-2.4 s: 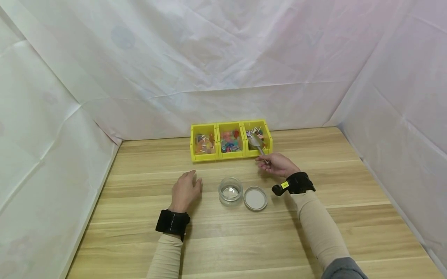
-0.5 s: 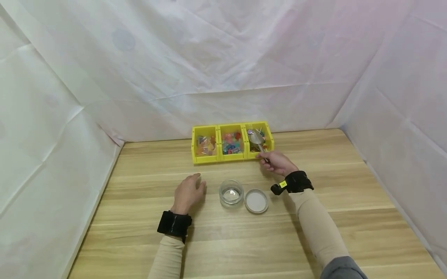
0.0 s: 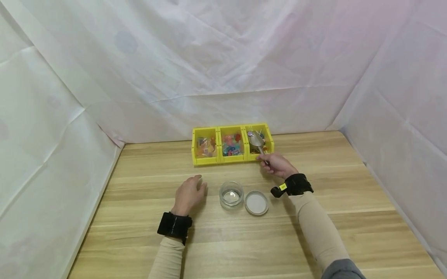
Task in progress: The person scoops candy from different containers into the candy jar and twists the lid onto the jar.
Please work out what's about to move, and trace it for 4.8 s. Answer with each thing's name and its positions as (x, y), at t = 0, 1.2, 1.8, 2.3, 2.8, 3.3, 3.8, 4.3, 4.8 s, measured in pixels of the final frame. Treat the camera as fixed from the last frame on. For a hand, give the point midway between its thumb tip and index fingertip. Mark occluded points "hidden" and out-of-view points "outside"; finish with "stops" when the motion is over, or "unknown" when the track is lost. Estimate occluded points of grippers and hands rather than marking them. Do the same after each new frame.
metal candy scoop: (258, 143) (260, 144) (262, 144) (263, 144) (265, 146) (265, 148) (265, 149) (265, 151) (263, 154)
left hand: (203, 181) (208, 183) (213, 187) (216, 189) (218, 194) (222, 197) (224, 196) (227, 196) (230, 196)
right hand: (259, 158) (263, 160) (266, 161) (269, 161) (270, 163) (271, 165) (273, 166) (273, 169) (274, 172)

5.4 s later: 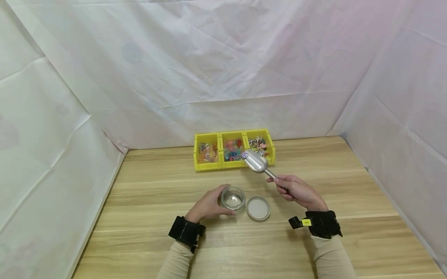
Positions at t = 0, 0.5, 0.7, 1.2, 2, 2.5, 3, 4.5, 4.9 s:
metal candy scoop: (258, 164) (255, 165) (252, 167) (246, 172) (241, 178) (240, 181) stops
clear round jar: (233, 199) (229, 195) (228, 193) (225, 192) stops
left hand: (234, 201) (230, 196) stops
right hand: (272, 181) (269, 183) (267, 184) (264, 189) (262, 193) stops

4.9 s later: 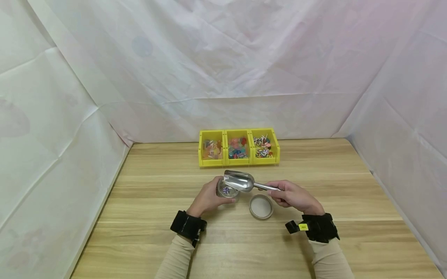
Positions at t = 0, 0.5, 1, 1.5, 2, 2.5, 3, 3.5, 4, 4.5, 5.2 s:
metal candy scoop: (243, 181) (243, 181) (242, 180) (244, 180) (247, 173) (248, 168) (247, 166) (247, 163) (247, 162) (246, 162) (246, 158)
left hand: (231, 190) (231, 191) (231, 191) (231, 191) (230, 191) (230, 190) (230, 190) (230, 190) (225, 186) (212, 177) (205, 172)
right hand: (265, 193) (265, 192) (265, 192) (265, 191) (266, 186) (265, 182) (263, 179) (262, 176) (261, 175) (261, 174) (259, 170)

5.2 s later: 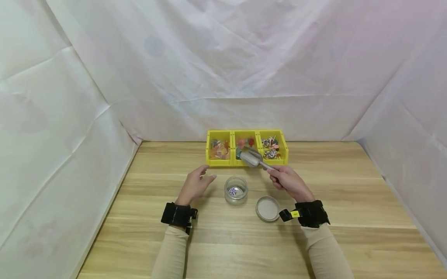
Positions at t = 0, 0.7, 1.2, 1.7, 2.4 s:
left hand: (212, 171) (208, 165) stops
right hand: (266, 171) (267, 170) (265, 169) (264, 166) (260, 164)

